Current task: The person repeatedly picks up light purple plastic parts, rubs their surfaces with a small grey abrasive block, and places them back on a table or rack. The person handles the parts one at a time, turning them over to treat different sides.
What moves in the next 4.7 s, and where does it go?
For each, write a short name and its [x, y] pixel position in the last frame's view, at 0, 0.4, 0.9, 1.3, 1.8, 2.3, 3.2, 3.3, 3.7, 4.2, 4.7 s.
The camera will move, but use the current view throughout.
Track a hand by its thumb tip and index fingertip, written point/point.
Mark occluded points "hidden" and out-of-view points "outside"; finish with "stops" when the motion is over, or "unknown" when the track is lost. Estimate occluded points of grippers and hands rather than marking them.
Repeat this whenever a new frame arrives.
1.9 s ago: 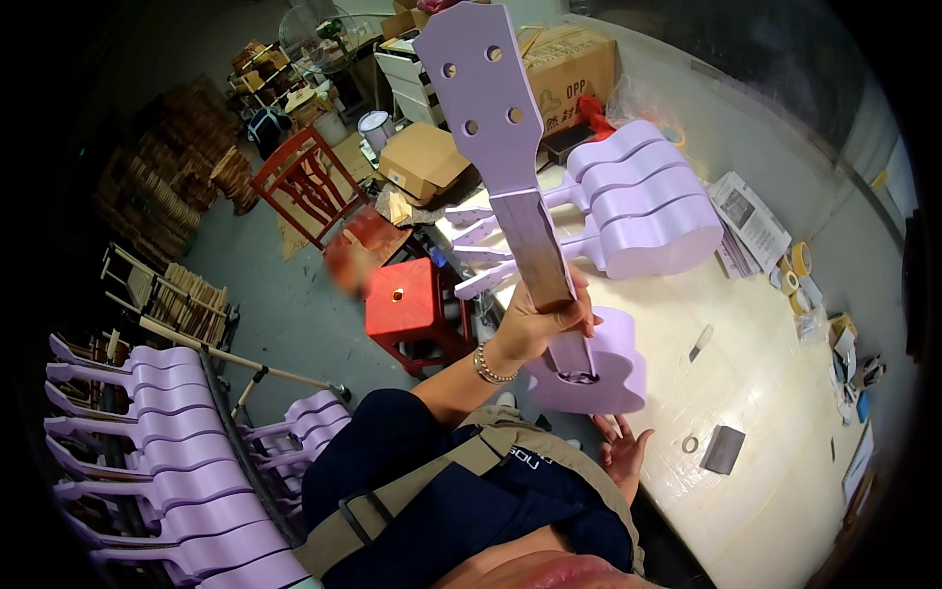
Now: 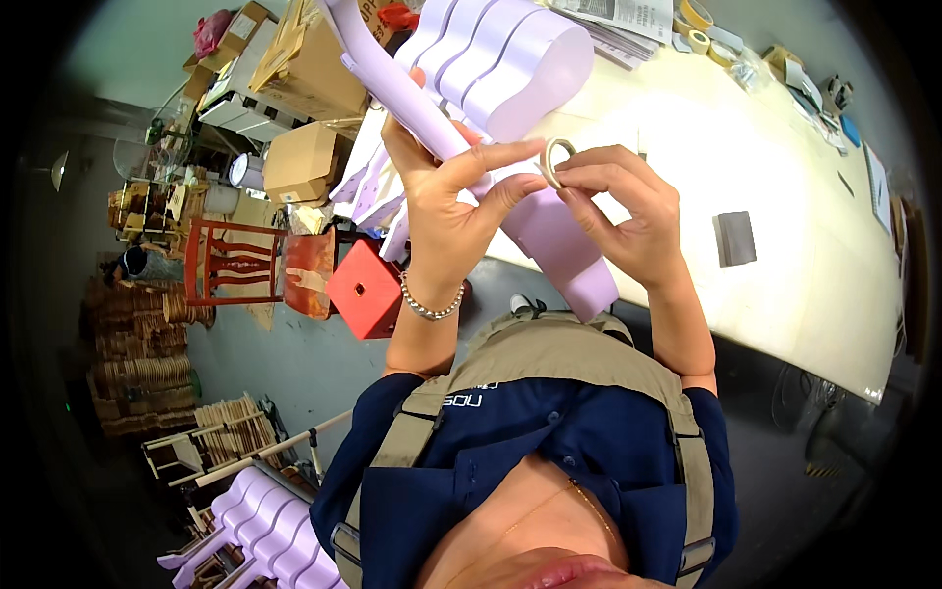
light purple ukulele: [508, 199] [519, 208] [497, 198] [499, 201] [504, 195] [504, 200] [565, 138] [566, 140] [564, 138] [567, 141] [573, 145]
small roll of masking tape: [558, 163] [567, 156] [565, 92] outside outside hidden hidden hidden hidden [688, 257] [683, 257]
left hand: [540, 182]/[527, 145] [536, 172]/[520, 162] [504, 154]/[494, 146] [495, 153]/[483, 102] [506, 161]/[484, 109] [514, 168]/[485, 115] [576, 86]/[546, 45] [575, 82]/[545, 42] [560, 62]/[528, 29] [572, 67]/[540, 32] [579, 79]/[546, 40]
right hand: [571, 187]/[569, 175] [580, 144]/[581, 137] [531, 156]/[546, 130] [480, 22]/[481, 15] outside [657, 189]/[660, 178] [673, 244]/[685, 233] [672, 243]/[683, 232] [665, 251]/[679, 242] [675, 262]/[692, 261] [680, 255]/[688, 259]

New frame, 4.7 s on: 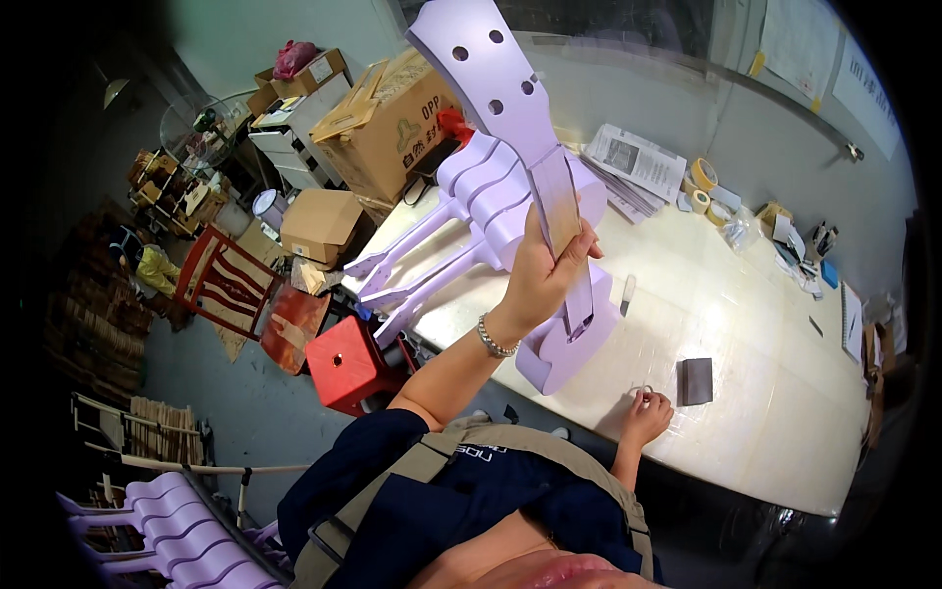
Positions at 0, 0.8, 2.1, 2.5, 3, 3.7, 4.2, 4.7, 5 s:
light purple ukulele: [571, 287] [573, 282] [583, 279] [583, 280] [569, 290] [483, 345] [539, 310] [557, 263] [559, 267]
small roll of masking tape: [643, 395] [646, 334] [632, 318] [641, 321] [648, 383] stops
left hand: [589, 237]/[574, 201] [586, 215]/[572, 186] [599, 215]/[587, 186] [597, 220]/[585, 189] [590, 262]/[586, 218] [409, 330]/[427, 291] [426, 334]/[449, 334] [457, 304]/[480, 300] [463, 291]/[493, 298]
right hand: [642, 394]/[648, 397] [643, 342]/[643, 343] [630, 330]/[628, 327] [631, 333]/[634, 330] [644, 383]/[648, 385] [600, 364]/[559, 375] [667, 310]/[649, 301] [647, 391]/[638, 387] [644, 434]/[638, 428]

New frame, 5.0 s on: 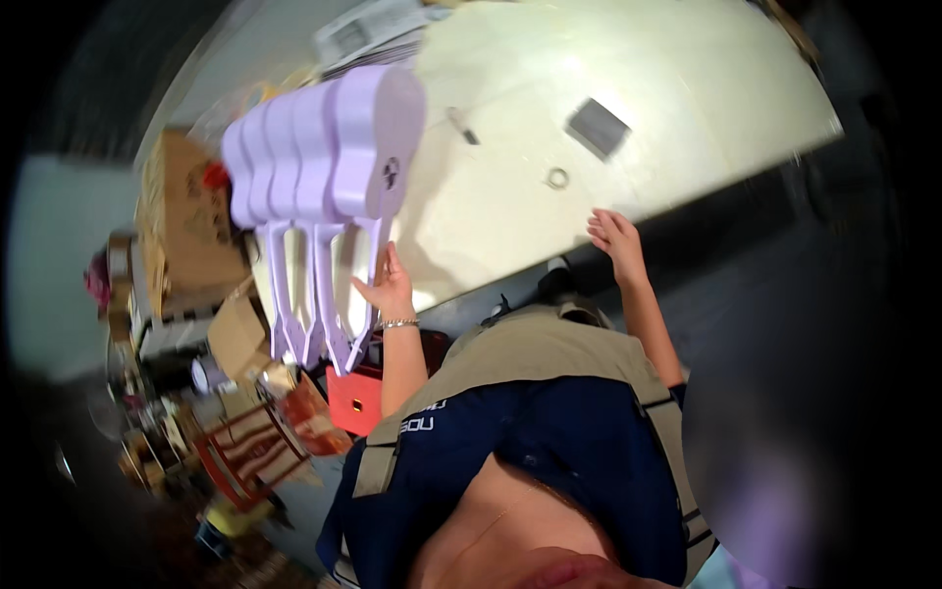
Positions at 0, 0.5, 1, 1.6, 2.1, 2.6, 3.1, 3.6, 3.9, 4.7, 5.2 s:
light purple ukulele: hidden [595, 463] [595, 463] [597, 459] [601, 373] [491, 283] [477, 262] [450, 276] [439, 280] [431, 291] [427, 292]
left hand: [350, 275]/[377, 251] [480, 284]/[493, 299] [556, 338]/[559, 351] [581, 373]/[577, 371] [601, 413]/[607, 402] [279, 293]/[308, 282] [385, 311]/[368, 289] [356, 340]/[341, 319] [338, 343]/[336, 319] [330, 356]/[335, 328] [331, 354]/[337, 329]
right hand: [602, 214]/[592, 213] [594, 362]/[589, 355] [598, 503]/[607, 515] [608, 466]/[619, 477] [578, 450]/[675, 421] [667, 304]/[628, 280] [627, 197]/[580, 199] [605, 188]/[553, 200] [598, 184]/[543, 195] [549, 251]/[538, 206] [539, 235]/[530, 207]

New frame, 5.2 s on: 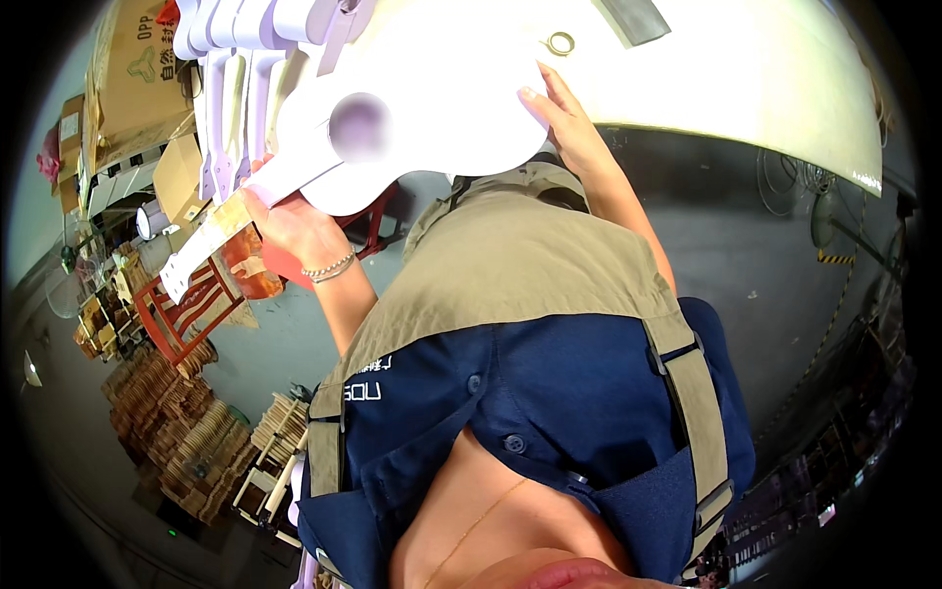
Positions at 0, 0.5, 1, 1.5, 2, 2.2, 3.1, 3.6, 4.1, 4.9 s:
light purple ukulele: [368, 130] [361, 124] [341, 133] [322, 152] [321, 160] [317, 155] [378, 144] [383, 138] [379, 125] [352, 137]
small roll of masking tape: [561, 44] [561, 43] [401, 86] [347, 139] [356, 106] [302, 109] [532, 119] [543, 121] [585, 76] [573, 64]
left hand: [242, 194]/[254, 165] [246, 185]/[256, 161] [298, 161]/[260, 151] [343, 171]/[331, 174] [306, 186]/[305, 189] [307, 186]/[296, 178] [293, 226]/[259, 216] [294, 228]/[256, 216] [283, 198]/[228, 213] [226, 219]/[195, 168]
right hand: [522, 94]/[523, 62] [542, 74]/[550, 52] [441, 100]/[435, 90] [379, 136]/[365, 131] [368, 105]/[358, 57] [334, 177]/[329, 141] [521, 126]/[520, 141] [515, 126]/[530, 146] [577, 77]/[580, 58] [526, 113]/[522, 77]

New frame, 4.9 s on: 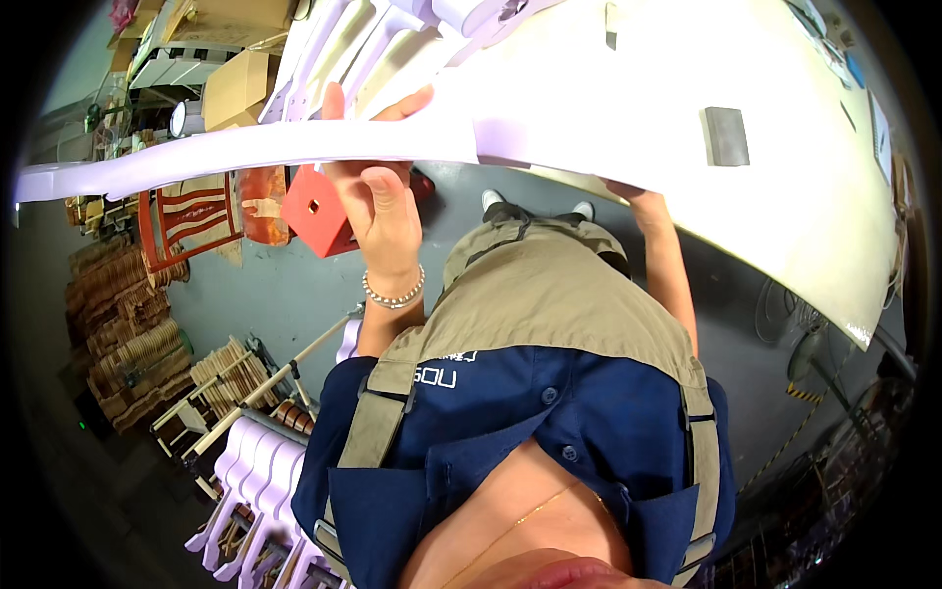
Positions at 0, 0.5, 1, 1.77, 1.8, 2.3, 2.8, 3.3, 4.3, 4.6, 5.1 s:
light purple ukulele: [471, 140] [463, 145] [473, 133] [652, 175] [658, 180] [577, 131] [471, 170] [475, 157] [514, 111] [628, 102] [704, 133]
left hand: [359, 161]/[329, 87] [321, 172]/[290, 140] [381, 155]/[339, 103] [746, 234]/[747, 155] [747, 240]/[752, 163] [487, 90]/[437, 15] [355, 189]/[372, 178] [362, 194]/[381, 178] [449, 77]/[463, 33] [651, 60]/[645, 41] [761, 131]/[742, 79]
right hand: [606, 184]/[615, 151] [596, 192]/[617, 151] [585, 196]/[593, 172] [589, 219]/[596, 192] [591, 219]/[598, 192] [613, 223]/[644, 191] [573, 256]/[615, 138] [611, 178]/[600, 105] [621, 176]/[671, 114] [614, 176]/[689, 118] [654, 175]/[673, 164]

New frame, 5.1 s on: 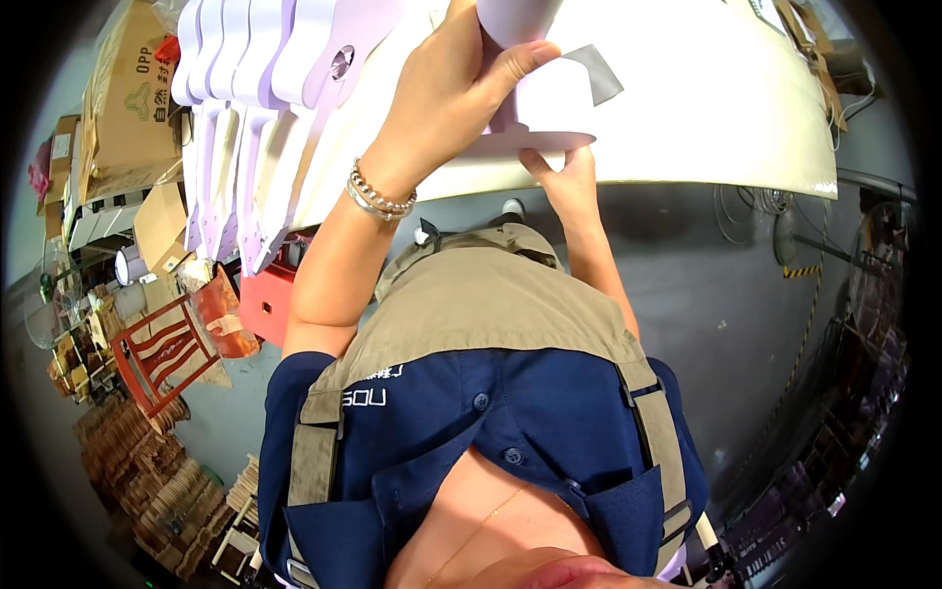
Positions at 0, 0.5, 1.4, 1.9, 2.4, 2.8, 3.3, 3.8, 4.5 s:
light purple ukulele: [530, 85] [548, 88] [372, 174] [380, 180] [379, 191] [374, 191] [368, 186] [366, 154] [374, 166]
left hand: [555, 49]/[521, 14] [558, 55]/[537, 31] [252, 201]/[268, 179] [249, 211]/[265, 186] [243, 232]/[260, 195] [234, 242]/[247, 206] [236, 239]/[250, 203] [234, 230]/[253, 201] [250, 217]/[259, 181]
right hand: [516, 149]/[533, 129] [528, 151]/[547, 119] [579, 150]/[523, 125] [564, 147]/[535, 122] [457, 144]/[464, 88] [448, 162]/[464, 91] [480, 145]/[486, 83] [579, 118]/[516, 96] [594, 138]/[540, 120]

